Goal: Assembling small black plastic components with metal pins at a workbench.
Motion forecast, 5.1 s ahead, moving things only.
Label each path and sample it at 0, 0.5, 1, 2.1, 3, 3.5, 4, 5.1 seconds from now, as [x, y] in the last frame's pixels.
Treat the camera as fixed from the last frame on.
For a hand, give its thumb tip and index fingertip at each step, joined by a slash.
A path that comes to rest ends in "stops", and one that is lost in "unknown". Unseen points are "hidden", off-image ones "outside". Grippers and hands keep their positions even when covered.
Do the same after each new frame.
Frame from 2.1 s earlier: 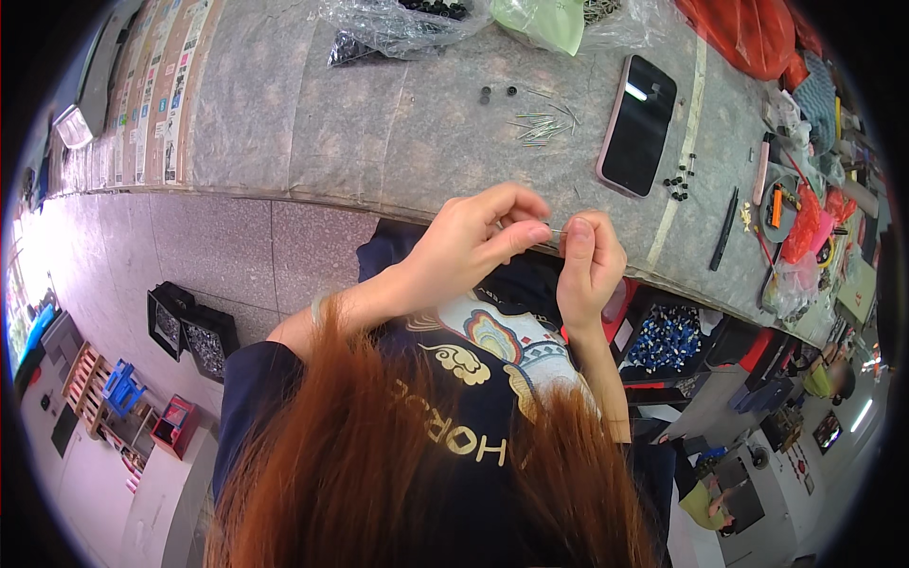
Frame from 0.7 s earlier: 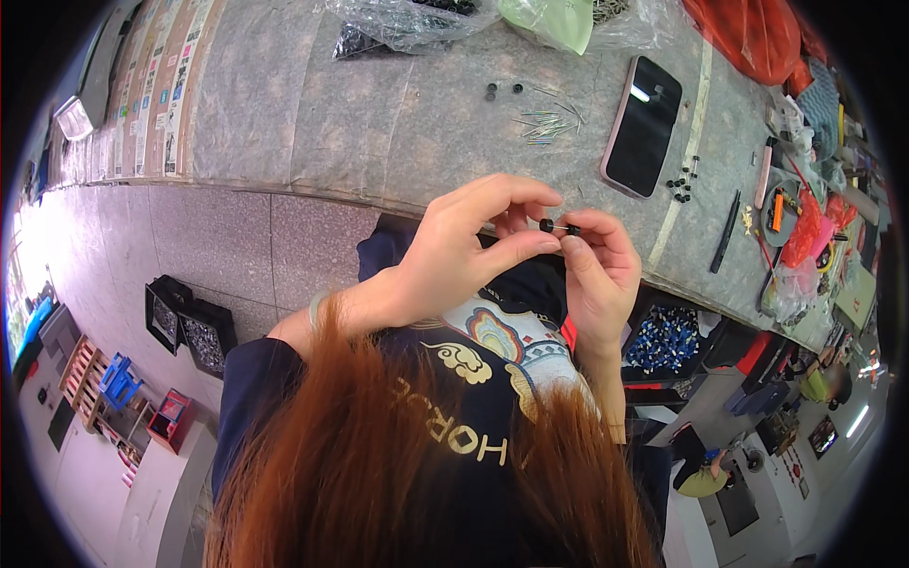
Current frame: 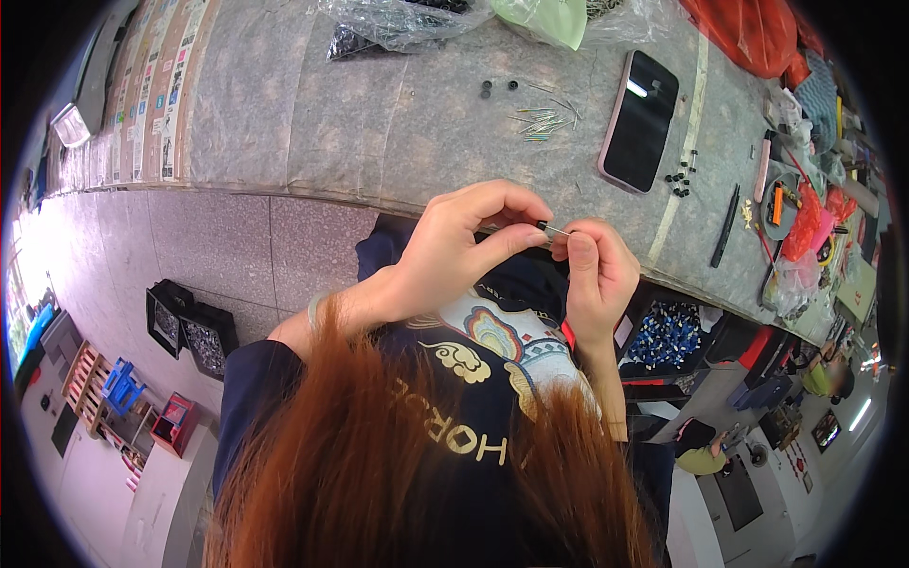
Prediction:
metal pin with two black end caps: [557, 230] [559, 230] [561, 234] [508, 223] [506, 232] [507, 233] [507, 234] [530, 261]
left hand: [526, 234]/[536, 210] [530, 226]/[539, 213] [531, 223]/[542, 226] [510, 230]/[498, 238] [510, 248]/[499, 257] [511, 249]/[498, 259] [512, 249]/[497, 260] [515, 283]/[515, 264]
right hand: [565, 234]/[564, 229] [558, 246]/[571, 216] [558, 246]/[568, 218] [518, 232]/[517, 218] [509, 254]/[509, 239] [508, 258]/[512, 244] [509, 256]/[512, 242] [541, 272]/[538, 246]

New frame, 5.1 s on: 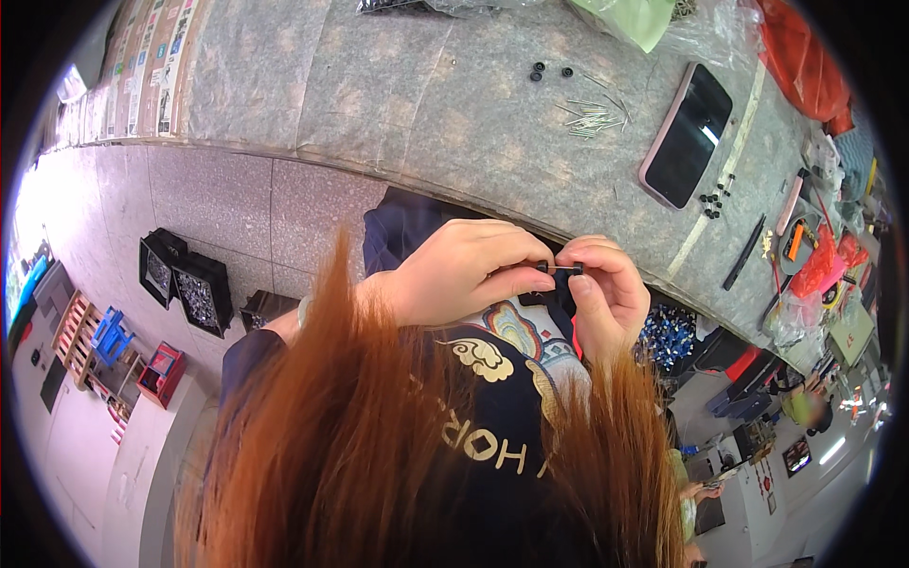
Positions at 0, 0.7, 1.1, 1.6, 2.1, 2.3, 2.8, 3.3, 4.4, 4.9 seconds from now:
metal pin with two black end caps: [560, 267] [572, 284] [574, 286] [577, 273] [571, 280] [575, 282] [564, 277] [703, 223] [701, 215] [701, 215]
small black plastic cap: [535, 77] [535, 77] [535, 77] [535, 77] [535, 77] [535, 77] [535, 77] [535, 77] [535, 79] [566, 119]
left hand: [540, 288]/[542, 266] [548, 310]/[555, 276] [559, 317]/[557, 282] [551, 289]/[557, 263] [546, 285]/[557, 264] [547, 288]/[555, 270] [550, 290]/[546, 271] [594, 440]/[598, 439] [537, 95]/[535, 79] [558, 120]/[562, 111]
right hand: [568, 279]/[571, 253] [586, 292]/[577, 271] [590, 292]/[574, 276] [577, 291]/[594, 268] [568, 296]/[593, 273] [571, 295]/[597, 274] [573, 288]/[588, 276] [697, 233]/[704, 230] [625, 109]/[634, 107] [612, 164]/[612, 154]

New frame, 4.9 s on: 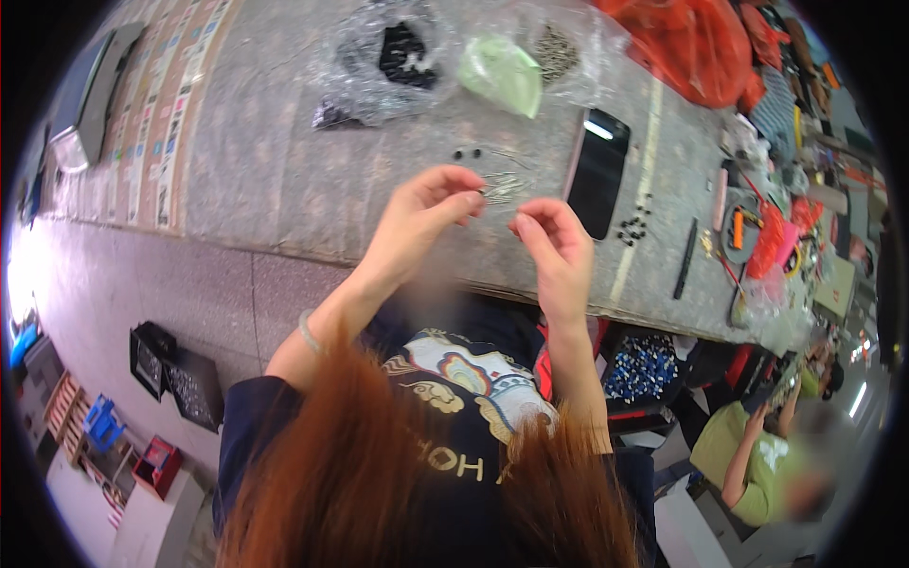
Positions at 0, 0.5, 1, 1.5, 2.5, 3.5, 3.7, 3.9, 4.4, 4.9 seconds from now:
small black plastic cap: [480, 192] [491, 229] [484, 230] [478, 226] [467, 218] hidden hidden hidden [479, 223] [480, 230]
small black plastic cap: [457, 155] [457, 155] [457, 155] [457, 155] [498, 215] [495, 225] [494, 227] [493, 231] [504, 230] [503, 235]
thin metal pin: [513, 217] [499, 231] [487, 231] [486, 226] [485, 217] [486, 223] [486, 224] [488, 228] [492, 227] [495, 235]
left hand: [473, 194]/[476, 186] [475, 224]/[492, 222] [475, 231]/[480, 226] [417, 207]/[424, 203] [472, 222]/[472, 210] [470, 226]/[471, 214] [473, 228]/[474, 219] [476, 230]/[476, 224] [481, 227]/[485, 217] [480, 229]/[481, 244]
right hand: [523, 218]/[522, 210] [510, 238]/[512, 231] [496, 235]/[496, 227] [476, 173]/[480, 150] [498, 226]/[501, 205] [494, 229]/[491, 215] [495, 239]/[496, 218] [500, 238]/[499, 222] [504, 238]/[503, 225] [506, 241]/[506, 229]

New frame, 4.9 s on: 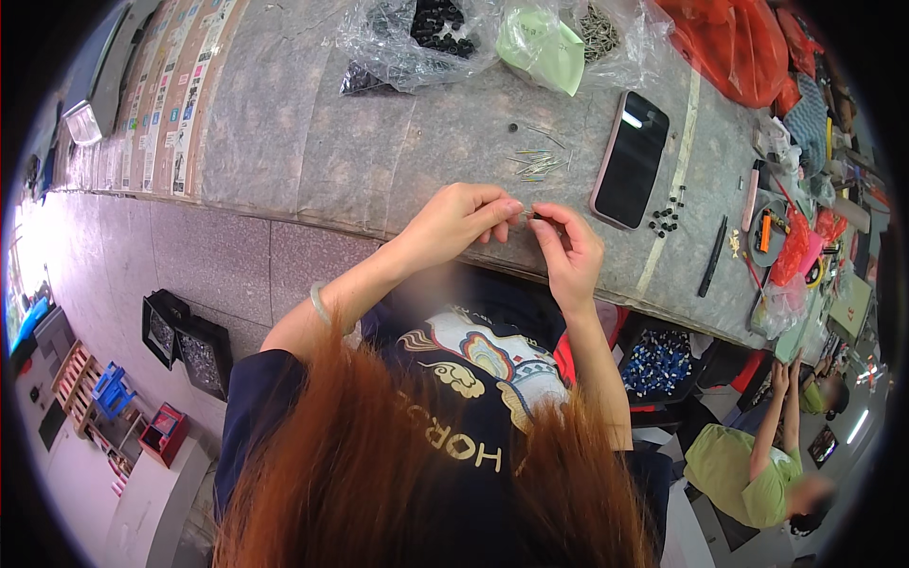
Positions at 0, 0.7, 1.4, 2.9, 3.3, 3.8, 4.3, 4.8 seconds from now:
left hand: [512, 207]/[512, 223] [510, 223]/[514, 227] [483, 215]/[484, 227] [484, 218]/[483, 214] [477, 228]/[471, 240] [484, 226]/[483, 222] [476, 236]/[478, 233] [468, 251]/[469, 249]
right hand: [538, 222]/[538, 209] [532, 227]/[529, 216] [504, 228]/[509, 215] [512, 212]/[513, 215] [496, 240]/[489, 226] [492, 235]/[495, 208] [480, 237]/[474, 227] [467, 251]/[463, 238]

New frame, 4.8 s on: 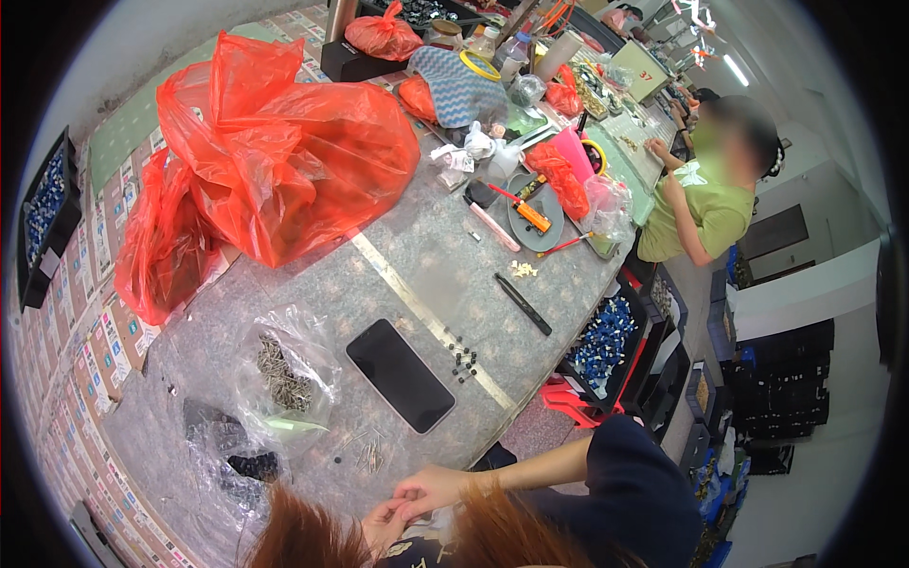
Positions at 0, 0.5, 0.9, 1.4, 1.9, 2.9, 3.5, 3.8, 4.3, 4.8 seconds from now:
left hand: [410, 506]/[409, 501] [410, 512]/[411, 507] [412, 513]/[412, 508] [413, 507]/[414, 502] [399, 514]/[398, 506] [425, 506]/[419, 492] [413, 493]/[406, 490] [420, 491]/[415, 480] [420, 488]/[428, 479] [425, 482]/[432, 479]
right hand: [407, 517]/[399, 505] [412, 520]/[404, 509] [410, 521]/[405, 510] [410, 516]/[405, 503] [406, 499]/[390, 494] [445, 488]/[425, 480] [419, 485]/[412, 485] [427, 482]/[416, 473] [422, 489]/[405, 478] [426, 476]/[413, 465]

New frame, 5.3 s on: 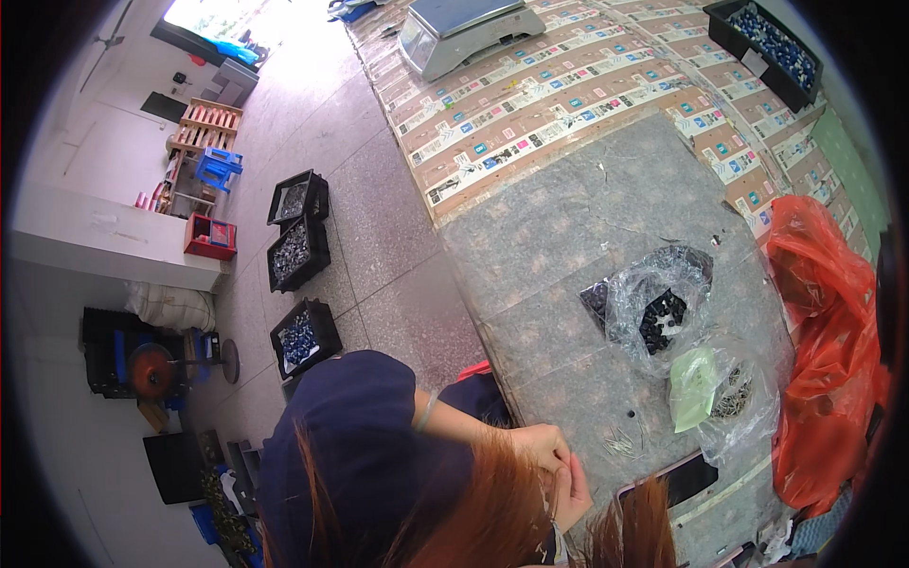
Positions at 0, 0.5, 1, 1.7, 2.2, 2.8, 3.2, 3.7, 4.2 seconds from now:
thin metal pin: hidden hidden hidden hidden hidden [569, 471] [566, 478] [561, 496] [553, 494]
left hand: [566, 473]/[561, 477] [572, 469]/[570, 476] [570, 479]/[577, 475] [557, 484]/[560, 471] [569, 482]/[571, 471] [559, 464]/[571, 464] [557, 469]/[566, 470] [551, 488]/[559, 487] [546, 490]/[548, 489]
right hand: [563, 468]/[571, 453] [569, 465]/[576, 450] [584, 492]/[589, 480] [577, 472]/[562, 475] [591, 480]/[598, 475] [565, 491]/[569, 492] [566, 497]/[575, 486] [560, 507]/[567, 496] [551, 497]/[563, 492]

